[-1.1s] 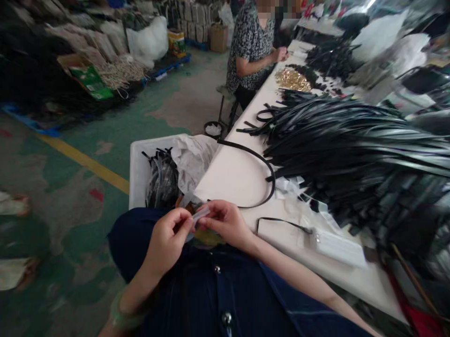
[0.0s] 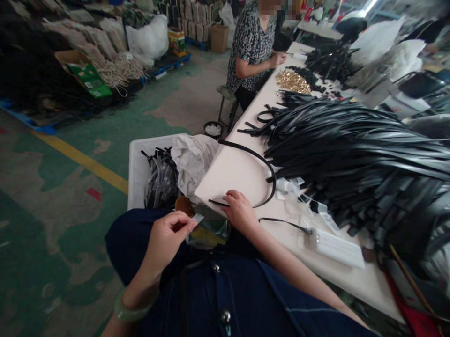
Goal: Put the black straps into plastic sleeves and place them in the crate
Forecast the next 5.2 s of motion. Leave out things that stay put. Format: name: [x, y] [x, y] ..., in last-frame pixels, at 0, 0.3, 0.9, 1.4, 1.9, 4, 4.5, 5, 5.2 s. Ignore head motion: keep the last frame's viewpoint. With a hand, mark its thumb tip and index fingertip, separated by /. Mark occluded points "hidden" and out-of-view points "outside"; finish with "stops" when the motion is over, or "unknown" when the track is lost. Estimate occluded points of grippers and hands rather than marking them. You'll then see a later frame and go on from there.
black strap: [271, 170] [269, 170] [265, 192] [261, 193] [260, 207] [241, 211] [240, 217] [235, 213] [238, 210]
clear plastic sleeve: [196, 220] [190, 219] [201, 225] [201, 236] [210, 266] [219, 221] [235, 221] [231, 215] [229, 214]
left hand: [195, 222]/[193, 229] [189, 219]/[190, 225] [199, 224]/[201, 229] [201, 234]/[203, 241] [219, 246]/[219, 251] [222, 219]/[225, 216] [234, 223]/[234, 217] [231, 215]/[232, 217] [231, 213]/[232, 215]
right hand: [223, 206]/[221, 199] [230, 206]/[227, 205] [227, 223]/[230, 227] [230, 222]/[235, 229] [232, 245]/[237, 250] unknown

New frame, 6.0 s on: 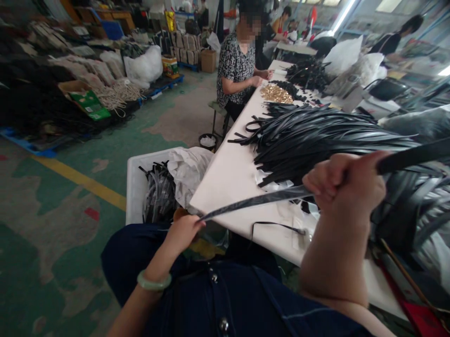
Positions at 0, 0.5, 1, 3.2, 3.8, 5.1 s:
black strap: [267, 198] [212, 225] [226, 216] hidden hidden hidden
clear plastic sleeve: [246, 203] [212, 225] [229, 253] hidden hidden hidden
clear plastic sleeve: hidden hidden hidden [275, 187] [251, 201] [208, 233]
left hand: [201, 226]/[201, 232] [189, 222]/[190, 225] [216, 221]/[219, 219] unknown
right hand: [298, 161]/[279, 181] [220, 222]/[227, 233] [221, 226]/[225, 235] [286, 194]/[282, 187] [253, 187]/[243, 190] [295, 175]/[304, 183]

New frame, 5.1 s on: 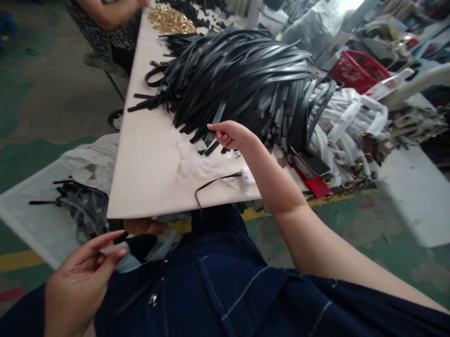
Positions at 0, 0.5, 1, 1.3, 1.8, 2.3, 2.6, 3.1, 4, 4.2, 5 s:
black strap: [221, 112] [282, 96] [252, 106] [222, 122] [207, 134] [195, 149] [192, 181] [182, 183] [174, 191] [167, 205] [163, 206]
clear plastic sleeve: [123, 257] [155, 233] [183, 213] [174, 221] [161, 223] [156, 239] [156, 244] [156, 250] [152, 247] [153, 246] [163, 206]
right hand: [208, 128]/[218, 133] [292, 91]/[286, 111] [221, 154]/[231, 164] [180, 186]/[186, 188] [162, 200]/[168, 200] [161, 183]/[160, 192] [143, 240]/[136, 240] [143, 218]/[142, 225] [146, 213]/[143, 217] [154, 193]/[153, 200] [159, 153]/[158, 163]

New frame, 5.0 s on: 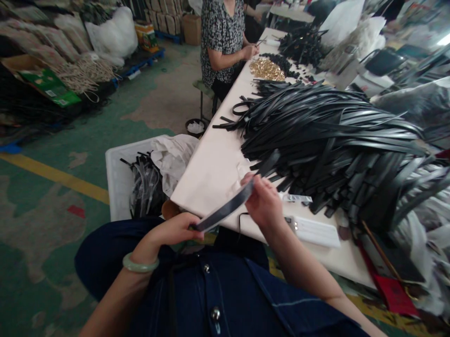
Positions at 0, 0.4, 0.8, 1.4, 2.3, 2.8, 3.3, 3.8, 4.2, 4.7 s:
black strap: [224, 212] [203, 179] [193, 208] [202, 211] [195, 206] [179, 216] [118, 202] [131, 185] hidden hidden
clear plastic sleeve: [224, 212] [199, 182] [192, 210] [201, 212] [228, 195] [207, 218] [118, 202] [131, 185] hidden hidden
clear plastic sleeve: hidden hidden hidden hidden hidden hidden hidden [235, 183] [230, 189] [223, 190]
clear plastic sleeve: hidden hidden hidden hidden hidden hidden hidden hidden [251, 181] [257, 155]
left hand: [205, 238]/[204, 240] [183, 201]/[179, 207] [177, 217]/[181, 216] [191, 216]/[196, 220] [186, 207]/[191, 210] [125, 221]/[133, 222] unknown
right hand: [258, 177]/[252, 183] [236, 188]/[235, 174] [202, 204]/[204, 207] [207, 209]/[211, 215] [197, 209]/[194, 199] [185, 214]/[200, 209] [136, 145]/[138, 154] [226, 192]/[230, 173] [249, 190]/[246, 188] [267, 152]/[265, 153]

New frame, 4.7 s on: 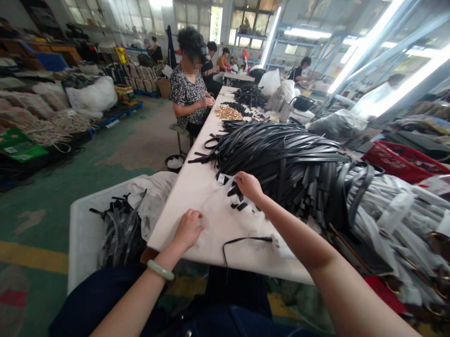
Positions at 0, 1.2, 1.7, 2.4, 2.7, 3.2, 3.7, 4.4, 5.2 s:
black strap: hidden hidden hidden [266, 168] [238, 203] [238, 208] [235, 207] [214, 205] [203, 219]
clear plastic sleeve: [204, 223] [160, 242] [195, 250] [167, 250] [164, 258] [165, 267] [169, 266] [179, 264] [180, 263]
clear plastic sleeve: [231, 183] [255, 196] stops
left hand: [201, 226]/[203, 220] [159, 237]/[156, 241] [194, 241]/[187, 232] [171, 244]/[171, 245] [171, 254]/[172, 262] [166, 259]/[171, 272] [176, 263]/[166, 276] [182, 259]/[182, 269] [189, 250]/[191, 257]
right hand: [237, 179]/[236, 180] [219, 232]/[211, 199] [193, 282]/[190, 296] [250, 174]/[257, 183] [196, 233]/[201, 235] [196, 231]/[200, 233] [190, 241]/[196, 240] [175, 250]/[182, 250] [201, 214]/[187, 213]

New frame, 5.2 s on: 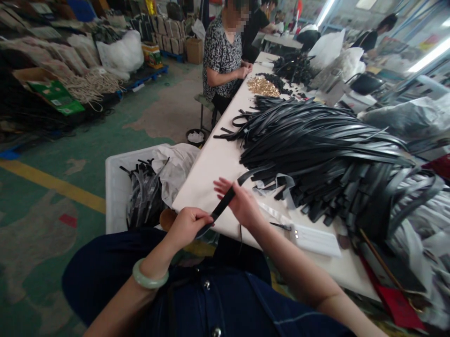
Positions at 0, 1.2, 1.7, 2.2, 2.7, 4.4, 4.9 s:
black strap: [231, 194] [232, 211] [214, 222] [195, 222] [213, 237] [156, 219] hidden
clear plastic sleeve: [205, 227] [209, 234] [209, 230] [194, 223] [223, 255] [165, 221] hidden
left hand: [214, 218]/[215, 225] [219, 226]/[219, 235] [211, 231]/[227, 225] [187, 215]/[189, 211] [207, 233]/[200, 225] [43, 259]/[56, 256] unknown
right hand: [232, 188]/[216, 185] [230, 208]/[222, 197] [227, 199]/[215, 204] [198, 226]/[197, 217] [200, 229]/[206, 235] [188, 188]/[187, 195] unknown

